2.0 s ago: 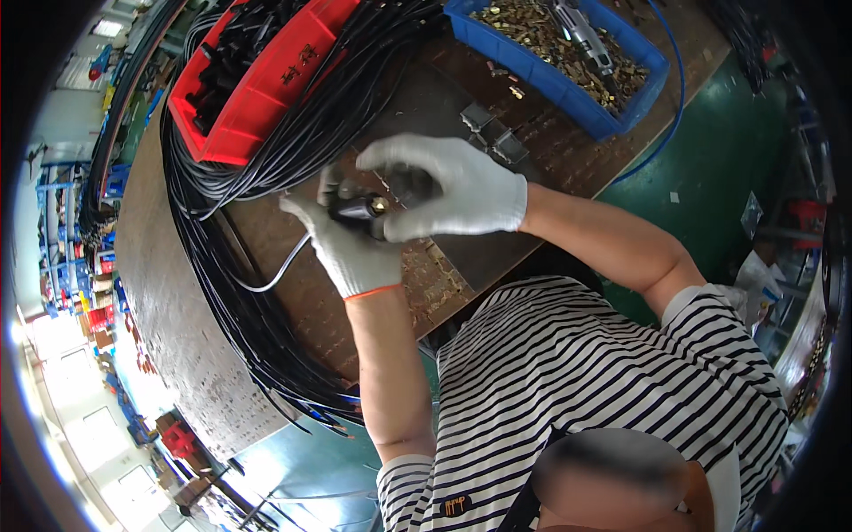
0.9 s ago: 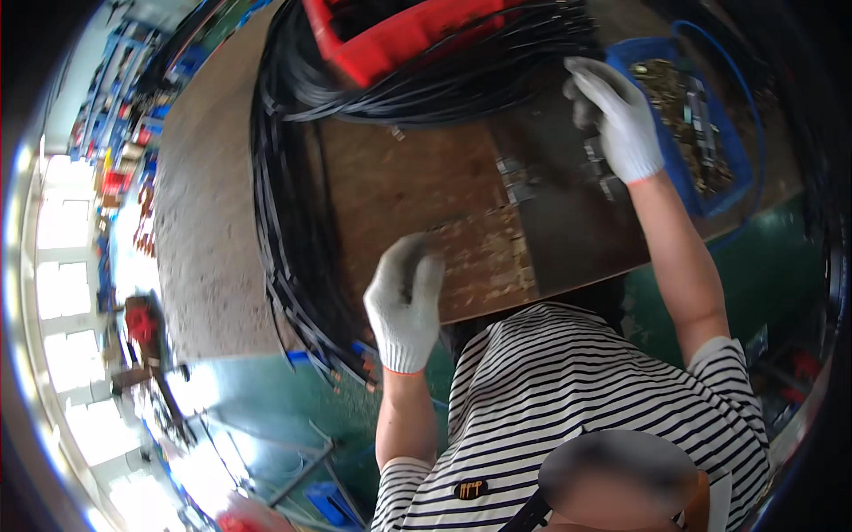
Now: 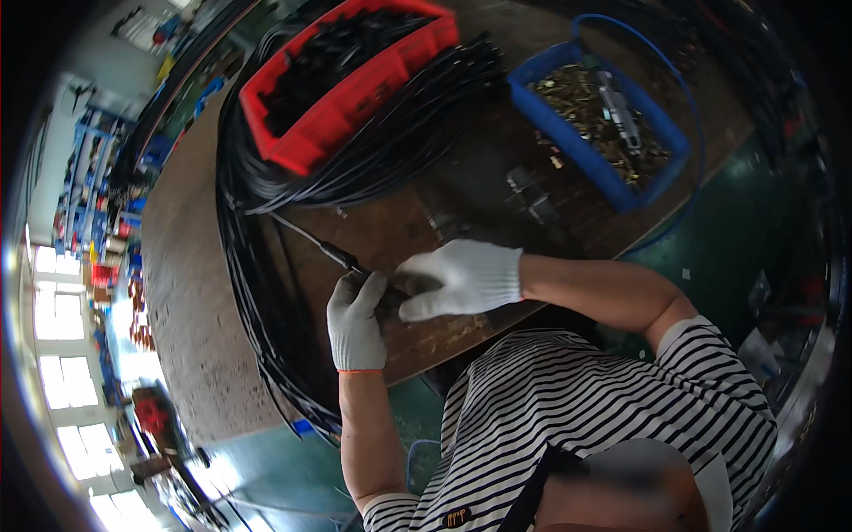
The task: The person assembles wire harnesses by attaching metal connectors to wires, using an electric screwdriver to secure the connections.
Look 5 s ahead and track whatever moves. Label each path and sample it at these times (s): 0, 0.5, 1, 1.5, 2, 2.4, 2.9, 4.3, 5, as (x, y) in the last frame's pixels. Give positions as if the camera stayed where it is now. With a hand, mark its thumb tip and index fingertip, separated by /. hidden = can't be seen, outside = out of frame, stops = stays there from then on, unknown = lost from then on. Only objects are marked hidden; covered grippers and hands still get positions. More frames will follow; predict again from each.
black cable with rubber boot: (335, 254) (354, 244) (351, 253) (351, 257) (356, 256) (351, 261) (348, 258) (354, 261) (355, 265)
small brass connector: hidden hidden hidden hidden (558, 102) (458, 211) (439, 214) (440, 227) (446, 229)
left hand: (373, 276)/(377, 278) (412, 268)/(416, 237) (410, 264)/(416, 240) (410, 252)/(411, 237) (419, 250)/(422, 231) (418, 254)/(422, 228) (411, 249)/(416, 220) (427, 244)/(427, 231) (434, 245)/(431, 236)
right hand: (409, 311)/(413, 282) (435, 267)/(440, 259) (482, 224)/(487, 221) (587, 108)/(586, 107) (559, 94)/(543, 92) (467, 203)/(457, 199) (448, 214)/(434, 211) (450, 228)/(443, 216) (451, 223)/(451, 213)

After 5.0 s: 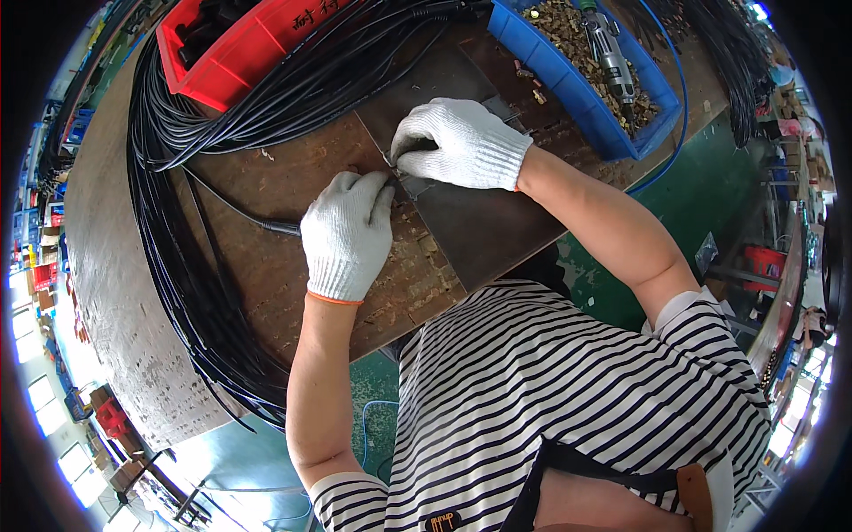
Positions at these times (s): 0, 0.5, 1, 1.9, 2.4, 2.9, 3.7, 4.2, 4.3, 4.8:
silver and green power screwdriver: (607, 51) (607, 51) (591, 43) (540, 24) (421, 70) (348, 100) (366, 93) (379, 71) (396, 75) (545, 8)
right hand: (404, 163)/(403, 152) (407, 162)/(405, 152) (559, 27)/outside outside (367, 98)/(345, 50) (345, 194)/(303, 148) (333, 172)/(327, 133) (324, 130)/(321, 98) (330, 136)/(321, 99) outside

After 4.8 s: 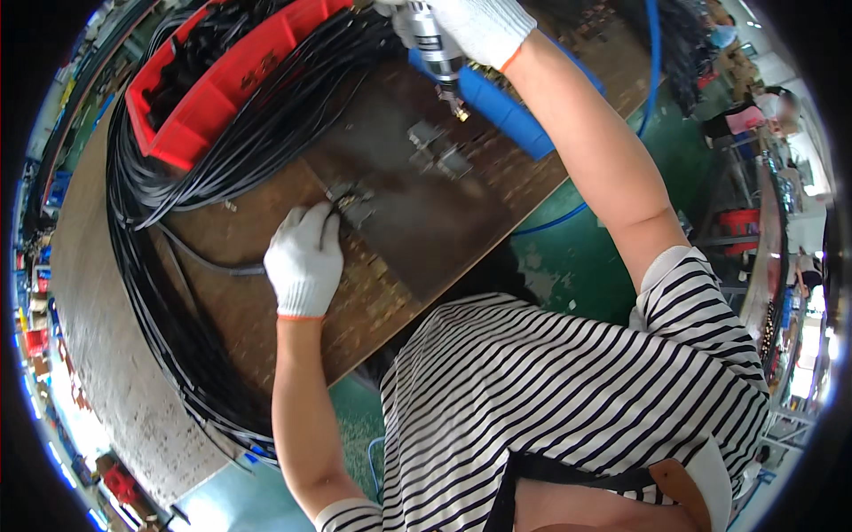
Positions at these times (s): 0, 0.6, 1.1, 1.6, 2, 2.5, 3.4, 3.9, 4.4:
silver and green power screwdriver: (429, 32) (505, 22) (531, 59) stops
black cable with rubber boot: (250, 270) (223, 261) (216, 246) (250, 233) (244, 227) (251, 235) (267, 244) (288, 209) (278, 150)
small brass connector: (346, 201) (332, 198) (327, 199) (340, 181) (317, 176) (282, 212) (283, 239) hidden hidden
left hand: (329, 217)/(325, 209) (308, 225)/(305, 210) (307, 225)/(302, 207) (274, 254)/(248, 201) (241, 245)/(234, 211) (261, 250)/(244, 212) (297, 261)/(261, 223) (291, 228)/(277, 195) (239, 150)/(265, 145)
right hand: outside (477, 27)/(495, 10) (327, 184)/(316, 190) (339, 169)/(328, 179) (320, 165)/(305, 169) (296, 232)/(269, 203) (305, 258)/(293, 223) (305, 202)/(304, 184) (307, 100)/(299, 101)

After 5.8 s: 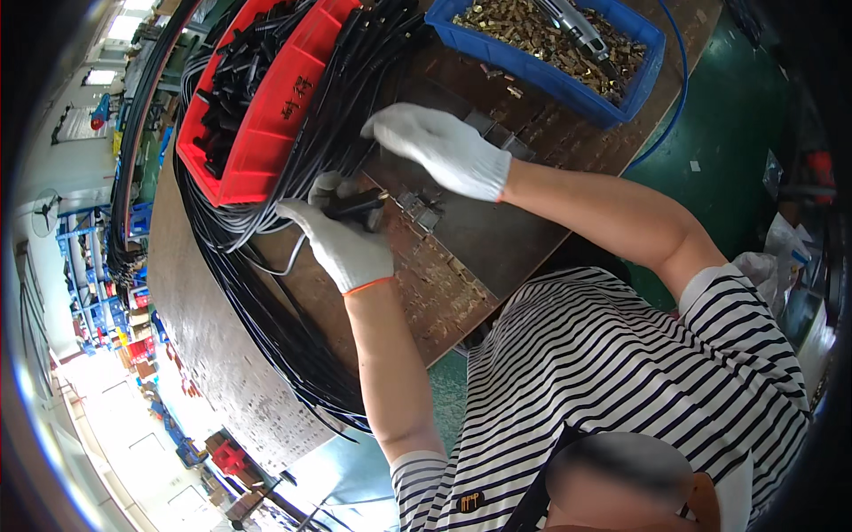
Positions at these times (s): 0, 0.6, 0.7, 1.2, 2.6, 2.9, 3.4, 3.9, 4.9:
black cable with rubber boot: (349, 206) (362, 272) (362, 278) hidden hidden hidden hidden hidden hidden
black cable with rubber boot: hidden hidden hidden (313, 337) (318, 292) (313, 282) (328, 258) (328, 287) (318, 290)
small brass connector: (382, 196) (360, 273) (360, 277) hidden hidden hidden hidden hidden hidden
left hand: (279, 200)/(334, 173) (309, 239)/(357, 191) (308, 244)/(356, 196) (346, 350)/(326, 349) (352, 320)/(347, 320) (339, 300)/(343, 299) (357, 317)/(328, 292) (362, 276)/(359, 255) (383, 249)/(382, 236)
right hand: (376, 145)/(367, 139) (363, 295)/(339, 268) (363, 294)/(341, 271) (406, 104)/(399, 81) (390, 308)/(387, 297) (353, 329)/(360, 329) (375, 295)/(382, 298) (407, 247)/(407, 233) (451, 178)/(457, 168)

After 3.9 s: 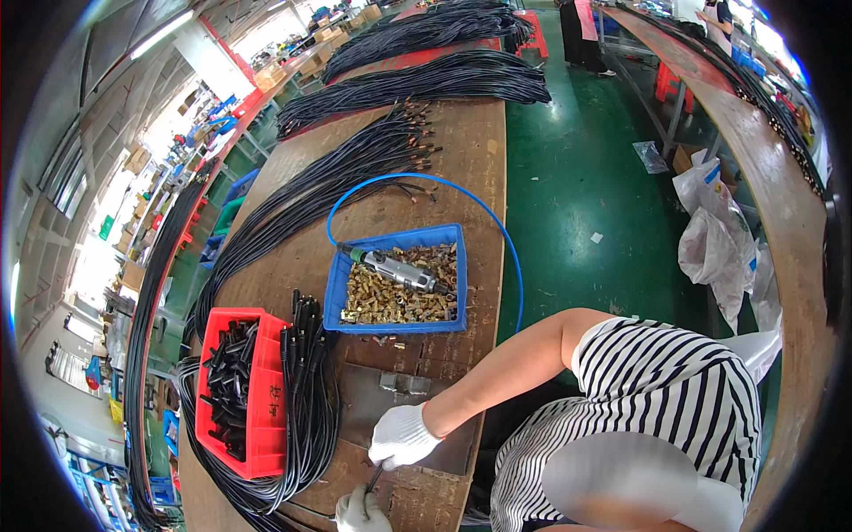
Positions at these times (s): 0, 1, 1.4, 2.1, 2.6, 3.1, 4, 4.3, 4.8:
small brass connector: hidden hidden hidden hidden hidden (356, 439) (357, 444) (358, 444) (370, 452)
left hand: (369, 498)/(361, 486) (375, 477)/(372, 470) (369, 473)/(366, 467) (371, 471)/(364, 465) (370, 473)/(361, 461) (359, 472)/(348, 456) (362, 472)/(346, 453) (369, 477)/(349, 451) (373, 470)/(361, 457)
right hand: (388, 470)/(387, 461) (391, 418)/(391, 410) (372, 296)/(365, 295) (366, 312)/(364, 307) (346, 408)/(336, 407) (358, 428)/(350, 431) (361, 434)/(351, 436) (362, 434)/(353, 436) (372, 448)/(365, 447)

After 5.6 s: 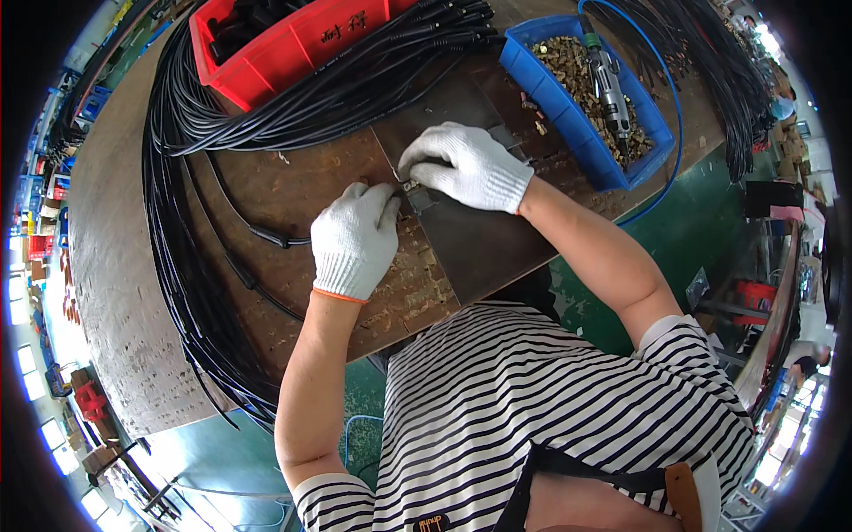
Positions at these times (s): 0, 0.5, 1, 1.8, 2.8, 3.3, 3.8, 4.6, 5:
silver and green power screwdriver: (607, 88) (607, 88) (607, 88) (657, 64) (417, 94) (356, 108) (401, 110) (397, 113) (394, 113)
right hand: (416, 175)/(408, 167) (413, 183)/(407, 171) (419, 182)/(410, 168) (647, 50)/(638, 35) (379, 162)/(361, 125) (350, 201)/(325, 165) (364, 181)/(343, 137) (372, 188)/(348, 147) (369, 175)/(351, 139)

